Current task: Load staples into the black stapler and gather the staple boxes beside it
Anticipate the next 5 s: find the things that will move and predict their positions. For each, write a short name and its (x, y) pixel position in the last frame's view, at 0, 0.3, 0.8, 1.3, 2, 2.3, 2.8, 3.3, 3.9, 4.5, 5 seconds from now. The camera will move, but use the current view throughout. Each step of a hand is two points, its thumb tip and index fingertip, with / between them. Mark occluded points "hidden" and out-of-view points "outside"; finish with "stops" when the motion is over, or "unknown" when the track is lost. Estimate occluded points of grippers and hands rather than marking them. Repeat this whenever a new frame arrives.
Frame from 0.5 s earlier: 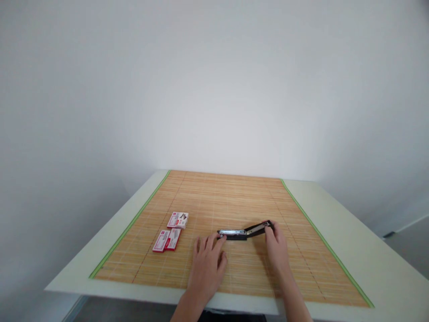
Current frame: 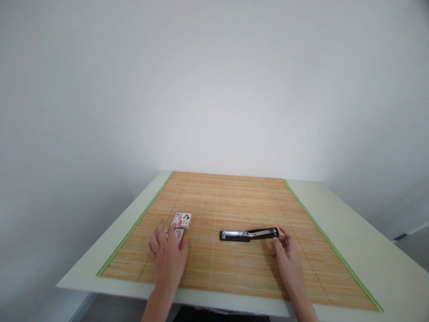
red and white staple box: (178, 235) (195, 244) (246, 260) (255, 260) (255, 261) (256, 261) (240, 261) (251, 261) (256, 262) (243, 262) (243, 262)
silver strip of staples: hidden hidden hidden hidden hidden hidden hidden (252, 256) (250, 258) (247, 260) (235, 242)
left hand: (185, 236)/(182, 226) (196, 248)/(199, 237) (245, 269)/(251, 243) (242, 279)/(240, 252) (240, 271)/(242, 258) (235, 270)/(238, 258) (234, 269)/(239, 257) (234, 269)/(238, 258) (238, 272)/(239, 258) (225, 244)/(223, 236) (229, 252)/(227, 242)

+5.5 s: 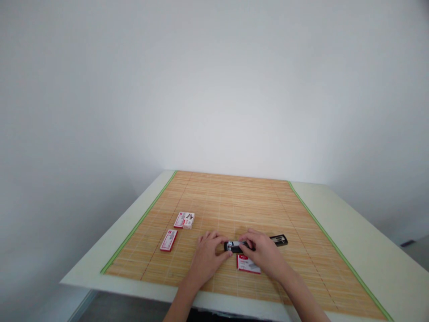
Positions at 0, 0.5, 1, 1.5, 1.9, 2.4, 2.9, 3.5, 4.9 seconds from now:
black stapler: (252, 245) (255, 244) (255, 245) (238, 243) (265, 245) (264, 247) (248, 250) stops
red and white staple box: (249, 264) (249, 264) (249, 264) (249, 264) (249, 265) (223, 251) (242, 261) (243, 271) (243, 271)
staple box with pink-bordered label: (180, 219) (180, 219) (180, 219) (180, 219) (180, 219) (180, 219) (180, 219) (180, 219) (240, 258)
left hand: (231, 254)/(230, 244) (231, 254)/(230, 244) (231, 254)/(230, 243) (230, 251)/(229, 243) (247, 271)/(247, 246) (227, 264)/(222, 236) (249, 281)/(241, 252) (170, 244)/(167, 221) (245, 280)/(245, 244)
right hand: (242, 245)/(240, 244) (245, 250)/(242, 246) (277, 239)/(273, 232) (238, 246)/(234, 239) (264, 239)/(264, 233) (265, 247)/(262, 245) (249, 252)/(245, 248) stops

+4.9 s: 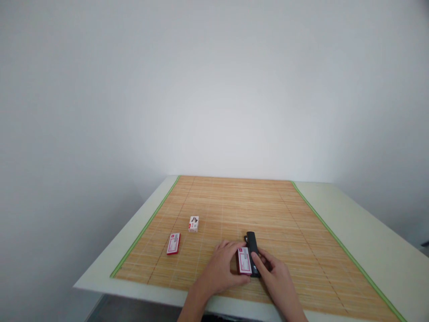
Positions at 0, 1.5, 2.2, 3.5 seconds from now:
staple box with pink-bordered label: (244, 260) (244, 271) hidden hidden
white staple box with stapler picture: (194, 224) (200, 223) (242, 239) (242, 240)
left hand: (249, 283)/(248, 246) (200, 218)/(199, 218) (235, 236)/(239, 236) (240, 255)/(239, 244)
right hand: (254, 254)/(251, 250) (259, 256)/(257, 247) (251, 277)/(256, 250) (250, 279)/(255, 253)

